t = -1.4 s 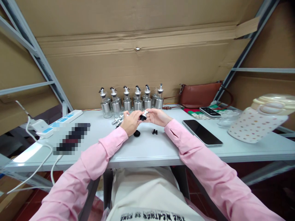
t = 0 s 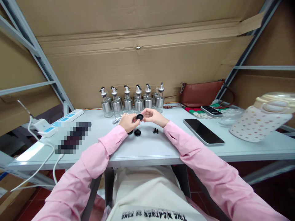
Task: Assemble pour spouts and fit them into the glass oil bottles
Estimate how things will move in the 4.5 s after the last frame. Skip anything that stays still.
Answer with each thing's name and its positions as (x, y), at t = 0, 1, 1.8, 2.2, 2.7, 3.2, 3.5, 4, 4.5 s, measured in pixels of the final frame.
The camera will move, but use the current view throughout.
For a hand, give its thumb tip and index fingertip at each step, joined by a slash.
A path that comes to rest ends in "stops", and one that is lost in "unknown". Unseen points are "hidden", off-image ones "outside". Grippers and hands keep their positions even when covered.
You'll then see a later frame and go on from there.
black spout flip cap: hidden hidden hidden hidden (154, 120) (153, 118) (154, 116) (143, 113) (142, 114)
left hand: (138, 121)/(136, 123) (138, 122)/(133, 123) (140, 118)/(139, 115) (141, 119)/(142, 114) stops
right hand: (143, 122)/(142, 116) (142, 122)/(144, 117) (142, 119)/(145, 113) (143, 118)/(143, 115) (152, 112)/(150, 113) (155, 118)/(156, 118) (155, 114)/(157, 114) (144, 114)/(144, 114) (143, 115)/(143, 114)

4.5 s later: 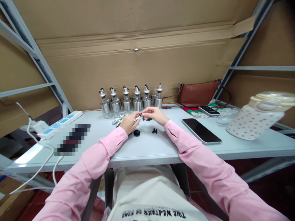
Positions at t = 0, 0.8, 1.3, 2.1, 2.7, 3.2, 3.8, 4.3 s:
silver pour spout with black stopper: (137, 118) (137, 119) (137, 119) (138, 119) (138, 121) (141, 120) (142, 120) (144, 119)
right hand: (142, 116)/(142, 114) (141, 117)/(141, 115) (141, 118)/(141, 115) (141, 121)/(140, 115) (140, 118)/(138, 114) (141, 116)/(140, 115) (140, 115)/(139, 115) (141, 110)/(140, 117)

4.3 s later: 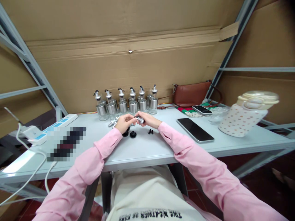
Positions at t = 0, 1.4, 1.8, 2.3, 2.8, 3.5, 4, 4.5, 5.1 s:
silver pour spout with black stopper: (140, 120) (141, 119) (142, 119) (142, 115) (145, 113) (162, 91) hidden hidden hidden
glass oil bottle with steel sleeve: (149, 101) (149, 101) (149, 101) (149, 101) (149, 101) (149, 101) (153, 94) (157, 87) (147, 106)
left hand: (138, 119)/(134, 121) (137, 119)/(138, 117) (137, 120)/(138, 117) (134, 119)/(139, 118) (132, 120)/(138, 119) (136, 114)/(135, 109) (132, 115)/(132, 111) (137, 114)/(139, 107) (150, 124)/(141, 106)
right hand: (137, 111)/(135, 118) (139, 116)/(138, 114) (138, 111)/(138, 114) (135, 119)/(139, 116) (139, 117)/(140, 117) (157, 91)/(160, 90) (155, 93)/(153, 91) (159, 78)/(159, 77) (154, 94)/(157, 93)

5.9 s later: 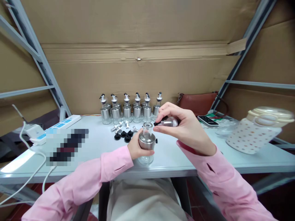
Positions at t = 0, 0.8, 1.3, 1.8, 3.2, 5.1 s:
silver pour spout with black stopper: (168, 122) (149, 118) (149, 120) (149, 121) (139, 121) (157, 94)
black spout flip cap: hidden (150, 108) hidden hidden (136, 116) (157, 90)
glass oil bottle with steel sleeve: (147, 144) (147, 144) (147, 144) (147, 144) (139, 132) (154, 108)
left hand: (156, 154)/(150, 136) (156, 153)/(149, 138) (156, 153)/(149, 138) (157, 154)/(150, 137) (148, 140)/(137, 124) (113, 117)/(100, 110)
right hand: (154, 127)/(158, 122) (147, 110)/(149, 107) (146, 105)/(144, 116) (150, 105)/(148, 122) (139, 135)/(141, 120) (158, 115)/(160, 111)

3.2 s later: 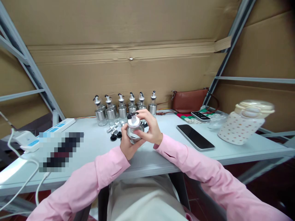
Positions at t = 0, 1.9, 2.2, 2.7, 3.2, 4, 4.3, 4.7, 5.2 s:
silver pour spout with black stopper: (134, 121) (151, 93) stops
black spout flip cap: (130, 116) (151, 89) stops
glass oil bottle with steel sleeve: (134, 132) (149, 107) stops
bare silver spout nozzle: hidden (132, 129) (132, 129) (132, 129) (131, 129) (131, 119) (132, 120) (134, 120) (135, 121)
left hand: (143, 139)/(132, 124) (109, 119)/(95, 112) (108, 120)/(95, 113) (118, 121)/(118, 114) (129, 131)/(131, 126) (131, 124)/(131, 120) (133, 125)/(132, 121) (135, 128)/(135, 121) (135, 129)/(137, 123)
right hand: (133, 134)/(135, 120) (154, 114)/(155, 110) (154, 114)/(153, 114) (155, 114)/(155, 113) (155, 115)/(154, 115) (135, 117)/(133, 117) (135, 118)/(133, 117) (136, 117)/(137, 116) (136, 118)/(138, 118)

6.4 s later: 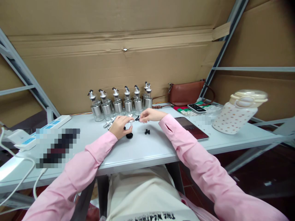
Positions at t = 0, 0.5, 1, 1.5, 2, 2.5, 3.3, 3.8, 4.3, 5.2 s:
bare silver spout nozzle: (131, 122) (131, 122) (131, 122) (131, 122) (131, 119) (131, 118) (131, 117) (132, 117) (134, 117) (142, 111)
small black plug: (146, 131) (145, 131) (143, 128) (137, 119) (134, 114) (134, 115) (133, 114) hidden hidden hidden
left hand: (130, 126)/(133, 121) (130, 126)/(133, 122) (131, 126)/(133, 121) (129, 127)/(134, 122) (129, 127)/(134, 122) (128, 126)/(133, 122) (127, 126)/(133, 121) (127, 126)/(134, 121) (128, 126)/(135, 120) (125, 131)/(130, 122)
right hand: (140, 123)/(141, 123) (147, 132)/(144, 130) (143, 128)/(142, 129) (138, 121)/(138, 120) (134, 115)/(133, 115) (133, 116)/(132, 115) (134, 114)/(132, 113) (134, 114)/(135, 115) (133, 113)/(130, 115) (143, 102)/(142, 106)

